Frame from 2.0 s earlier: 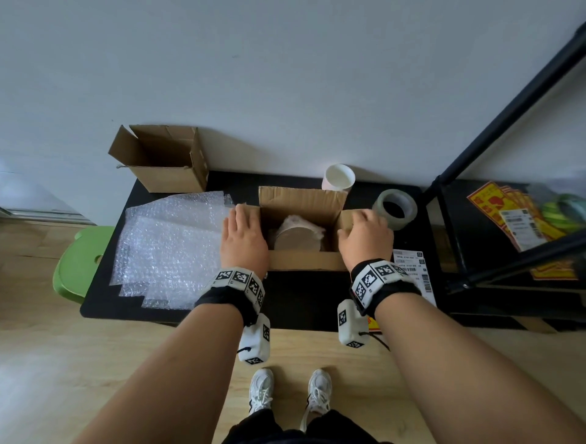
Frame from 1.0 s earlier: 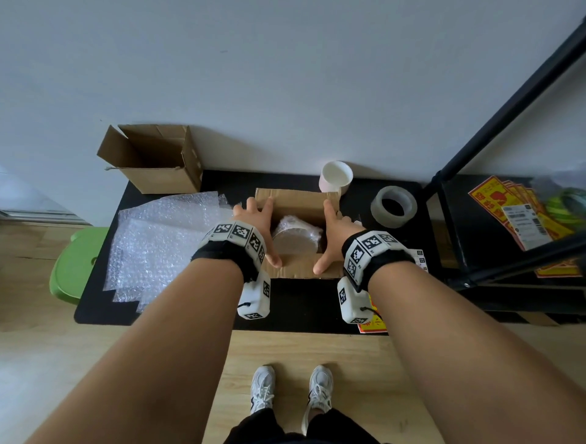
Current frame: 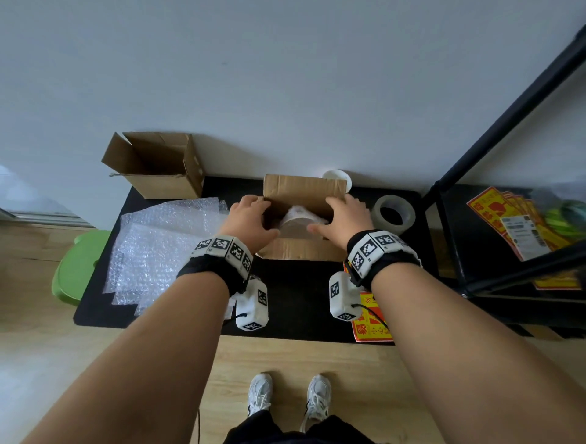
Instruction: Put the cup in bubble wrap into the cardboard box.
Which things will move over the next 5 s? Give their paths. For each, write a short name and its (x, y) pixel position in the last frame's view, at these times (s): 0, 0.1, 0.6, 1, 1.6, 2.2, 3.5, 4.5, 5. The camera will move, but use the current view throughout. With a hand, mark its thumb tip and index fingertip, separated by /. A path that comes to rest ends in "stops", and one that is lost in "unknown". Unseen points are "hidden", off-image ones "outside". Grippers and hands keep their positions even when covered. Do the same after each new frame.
bubble wrap sheet: (163, 261) (163, 261) (163, 261) (153, 265) (122, 247) (226, 188) (273, 199) (308, 207) (308, 216)
left hand: (282, 230)/(268, 206) (264, 217)/(257, 209) (159, 245)/(158, 232) (153, 256)/(161, 244) (109, 214)/(112, 190) (208, 160)/(207, 165) (254, 171)/(252, 139) (269, 210)/(265, 201) (278, 213)/(280, 209)
right hand: (307, 226)/(329, 200) (313, 211)/(326, 194) (221, 213)/(221, 207) (197, 252)/(210, 236) (211, 199)/(196, 201) (317, 197)/(297, 162) (323, 212)/(328, 178) (349, 210)/(338, 194) (332, 219)/(326, 216)

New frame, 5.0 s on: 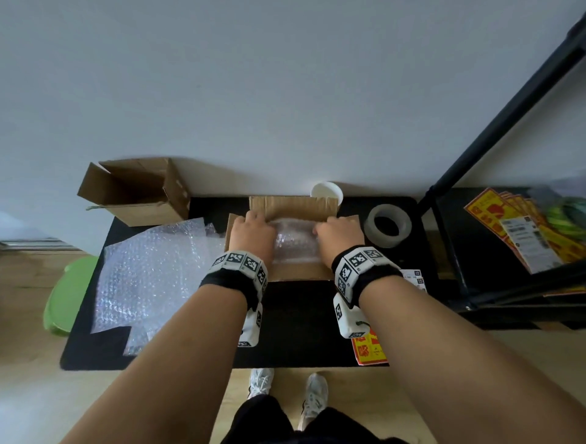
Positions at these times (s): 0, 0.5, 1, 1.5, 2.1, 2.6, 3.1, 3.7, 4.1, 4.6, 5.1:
bubble wrap sheet: (296, 241) (291, 241) (291, 241) (300, 242) (295, 243) (272, 250) stops
bubble wrap sheet: (151, 273) (151, 273) (151, 273) (151, 273) (151, 273) (151, 273) (151, 273) (142, 263) (164, 257) (220, 222) (254, 215)
left hand: (266, 236)/(268, 231) (268, 239)/(272, 230) (268, 242)/(270, 241) (275, 248)/(291, 225) (278, 248)/(287, 223) (166, 239)/(172, 220) (139, 299)/(152, 280) (99, 252)/(99, 226) (123, 227)/(134, 219) (175, 193)/(161, 176) (206, 191)/(206, 187)
right hand: (323, 240)/(316, 235) (313, 241)/(310, 228) (310, 246)/(310, 234) (319, 240)/(316, 231) (312, 243)/(313, 238) (258, 210)/(252, 202) (188, 265)/(196, 265) (177, 245)/(172, 253) (211, 204)/(202, 208) (267, 204)/(285, 160) (302, 209)/(303, 198)

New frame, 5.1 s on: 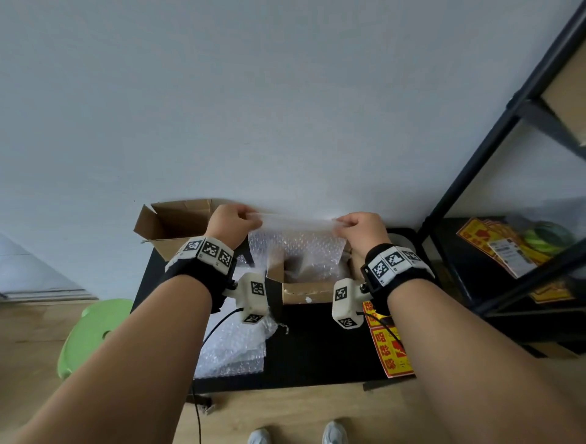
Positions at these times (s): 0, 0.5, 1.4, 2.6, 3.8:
bubble wrap sheet: (297, 238) (321, 238) (321, 261) (318, 263) (328, 263)
left hand: (259, 220)/(258, 217) (288, 231)/(270, 217) (290, 268)/(301, 249) (298, 260)/(299, 253) (308, 267)/(311, 250)
right hand: (335, 232)/(334, 224) (359, 223)/(362, 215) (336, 270)/(325, 248) (327, 268)/(323, 253) (340, 268)/(334, 252)

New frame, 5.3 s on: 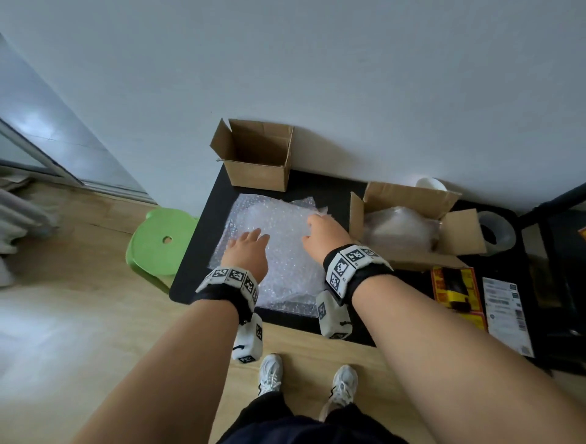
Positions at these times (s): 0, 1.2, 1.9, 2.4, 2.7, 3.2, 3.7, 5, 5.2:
bubble wrap sheet: (273, 247) (316, 218) (361, 176) (386, 207) (407, 208) (437, 166) (419, 168) (427, 177) (428, 185)
left hand: (256, 252)/(267, 229) (285, 187)/(288, 169) (322, 166)/(329, 165) (340, 177)/(337, 133) (365, 171)/(370, 162) (404, 165)/(395, 167) (403, 167)/(393, 174) (407, 190)/(394, 182) (404, 185)/(399, 188)
right hand: (309, 233)/(310, 225) (369, 181)/(367, 188) (390, 205)/(403, 191) (449, 205)/(443, 169) (459, 200)/(457, 189) (471, 143)/(482, 131) (436, 184)/(431, 173) (429, 184)/(434, 188) (433, 193)/(441, 175)

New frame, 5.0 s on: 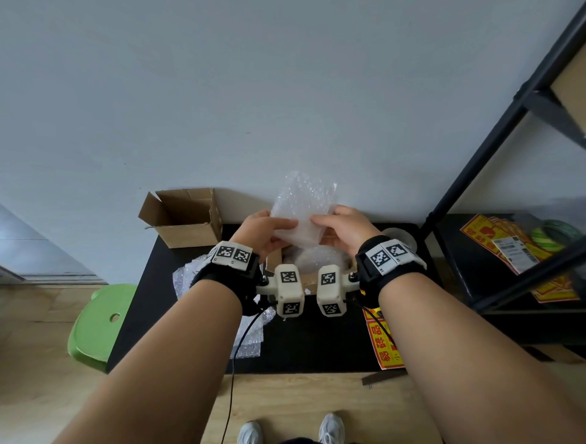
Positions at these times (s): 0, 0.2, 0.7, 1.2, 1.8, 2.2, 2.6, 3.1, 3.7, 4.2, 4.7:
open cardboard box: (309, 265) (309, 265) (309, 265) (309, 265) (308, 243) (309, 244) (312, 246) stops
bubble wrap sheet: (314, 259) (314, 259) (314, 259) (314, 259) (314, 259) (314, 259) (314, 259) (310, 248) (321, 248) (318, 251) (315, 254)
bubble wrap sheet: (303, 211) (307, 216) (307, 235) (303, 242) (284, 250) (284, 252) (287, 256) stops
left hand: (296, 223)/(290, 219) (294, 219)/(293, 223) (298, 220)/(296, 233) (286, 234)/(279, 226) (271, 257)/(269, 250) (271, 257)/(270, 248) (273, 254)/(272, 246) (277, 245)/(280, 225) (297, 252)/(300, 251) (293, 250)/(299, 244) (175, 281)/(184, 264)
right hand: (309, 215)/(315, 217) (316, 221)/(320, 207) (334, 231)/(305, 228) (306, 243)/(313, 231) (291, 251)/(292, 257) (292, 258)/(288, 263) (296, 262)/(290, 251) (334, 247)/(325, 244) (341, 259)/(340, 261) (342, 249)/(339, 244) (236, 245)/(231, 248)

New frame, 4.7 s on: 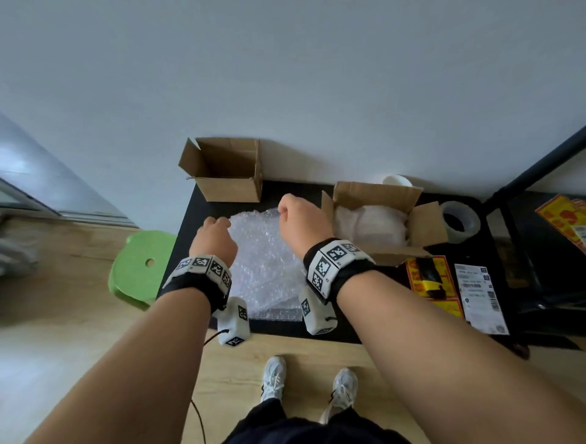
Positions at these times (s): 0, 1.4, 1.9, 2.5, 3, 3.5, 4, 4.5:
bubble wrap sheet: (264, 256) (295, 191) (340, 178) (361, 209) (373, 179) (388, 212) stops
left hand: (218, 240)/(226, 222) (256, 191)/(258, 190) (293, 171)/(298, 165) (343, 200)/(340, 191) (358, 184)/(349, 187) (369, 172)/(366, 196) (380, 202)/(366, 201) (367, 188)/(370, 203)
right hand: (289, 208)/(282, 211) (337, 182)/(339, 188) (386, 182)/(378, 176) (392, 179)/(375, 171) (383, 189)/(381, 176) (410, 203)/(402, 200) (394, 211)/(402, 197) (382, 207)/(385, 208)

